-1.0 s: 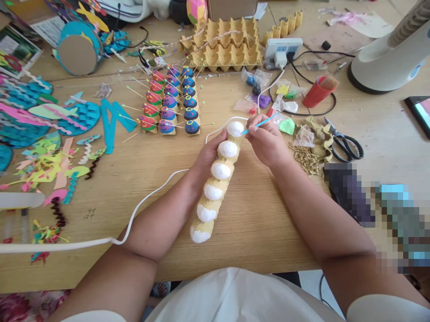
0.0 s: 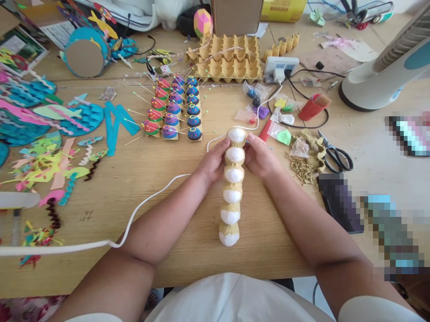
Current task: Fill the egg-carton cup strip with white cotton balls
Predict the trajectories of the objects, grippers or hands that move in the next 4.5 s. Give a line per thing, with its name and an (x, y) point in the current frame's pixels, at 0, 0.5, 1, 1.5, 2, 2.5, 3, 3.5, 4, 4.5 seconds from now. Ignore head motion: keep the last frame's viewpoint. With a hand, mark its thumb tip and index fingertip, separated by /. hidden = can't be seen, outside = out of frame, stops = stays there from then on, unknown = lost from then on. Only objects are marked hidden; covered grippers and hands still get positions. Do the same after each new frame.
egg-carton strip with white-topped cups: (233, 186) (244, 187) (246, 187) (245, 188) (248, 189) (249, 189) (249, 189) (247, 189) (248, 189) (245, 191)
left hand: (234, 132)/(241, 140) (237, 135)/(239, 140) (243, 136)/(241, 142) (243, 138)/(237, 144) (240, 135)/(236, 143) (232, 131)/(236, 142) (233, 135)/(232, 145) (234, 138)/(228, 149) (233, 136)/(232, 145) (233, 133)/(234, 140)

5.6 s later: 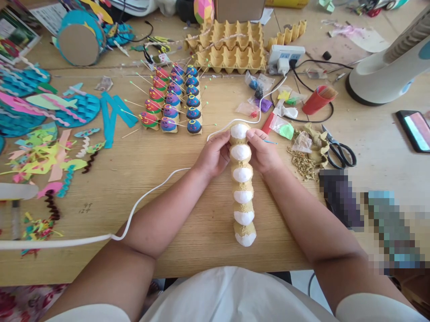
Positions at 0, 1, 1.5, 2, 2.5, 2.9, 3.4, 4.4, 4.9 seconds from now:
left hand: (232, 125)/(235, 133) (231, 126)/(235, 133) (232, 127)/(236, 135) (240, 128)/(236, 138) (242, 132)/(237, 137) (233, 126)/(237, 134) stops
right hand: (243, 127)/(248, 137) (250, 124)/(244, 135) (249, 121)/(241, 134) (249, 119)/(238, 129) (249, 120)/(243, 133) (247, 124)/(244, 135) (242, 129)/(242, 139) (243, 128)/(245, 139) (244, 132)/(247, 140)

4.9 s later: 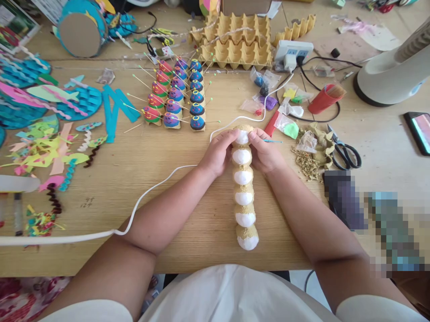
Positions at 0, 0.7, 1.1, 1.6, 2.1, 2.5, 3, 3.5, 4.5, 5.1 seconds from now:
egg-carton strip with white-topped cups: (244, 187) (244, 186) (244, 186) (243, 186) (243, 185) (242, 187) (241, 187) (238, 182) (237, 182) (233, 180)
thin blue sculpting tool: (270, 141) (270, 140) (270, 142) (269, 142) (270, 141) (268, 142) (267, 142) (265, 137) (265, 135) (270, 132)
left hand: (239, 124)/(238, 139) (242, 122)/(240, 137) (245, 126)/(239, 140) (245, 127)/(240, 142) (240, 122)/(243, 135) (241, 123)/(237, 139) (245, 123)/(240, 139) (231, 114)/(244, 128) (233, 124)/(240, 130) (228, 116)/(235, 128)
right hand: (249, 130)/(251, 139) (250, 128)/(251, 138) (247, 127)/(249, 138) (248, 124)/(249, 138) (247, 125)/(248, 137) (245, 126)/(249, 140) (246, 124)/(247, 138) (259, 114)/(249, 130) (253, 128)/(260, 128) (254, 127)/(259, 128)

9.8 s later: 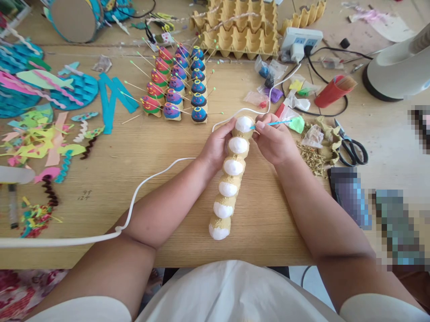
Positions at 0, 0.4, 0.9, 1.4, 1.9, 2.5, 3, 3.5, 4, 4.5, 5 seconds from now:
right hand: (256, 121)/(266, 129) (257, 122)/(266, 129) (256, 122)/(267, 127) (255, 120)/(267, 127) (255, 123)/(267, 126) (250, 129)/(262, 129) (250, 127)/(260, 130) stops

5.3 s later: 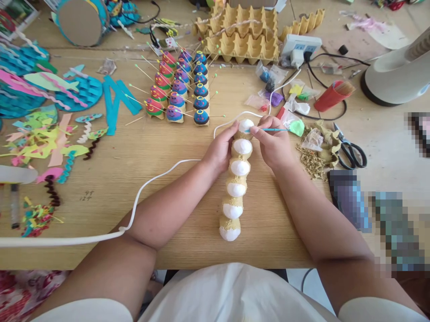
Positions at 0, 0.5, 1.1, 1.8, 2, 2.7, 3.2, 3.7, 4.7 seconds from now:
egg-carton strip with white-topped cups: (238, 179) (238, 179) (240, 177) (242, 177) (243, 179) (246, 179) (245, 183) (239, 184) (239, 189)
thin blue sculpting tool: (267, 130) (269, 130) (268, 129) (269, 128) (273, 126) (278, 127) (274, 126) (273, 126) (278, 127)
left hand: (239, 112)/(246, 124) (241, 114)/(246, 125) (238, 119)/(246, 125) (240, 116)/(247, 126) (244, 113)/(250, 125) (253, 123)/(251, 126) (242, 119)/(248, 125) (237, 120)/(245, 126) (246, 123)/(247, 132)
right hand: (251, 127)/(263, 132) (251, 128)/(262, 133) (254, 126)/(263, 132) (262, 124)/(266, 131) (267, 122)/(269, 128) (269, 119)/(269, 127) (267, 123)/(268, 129) (265, 122)/(266, 129) (257, 126)/(268, 131)

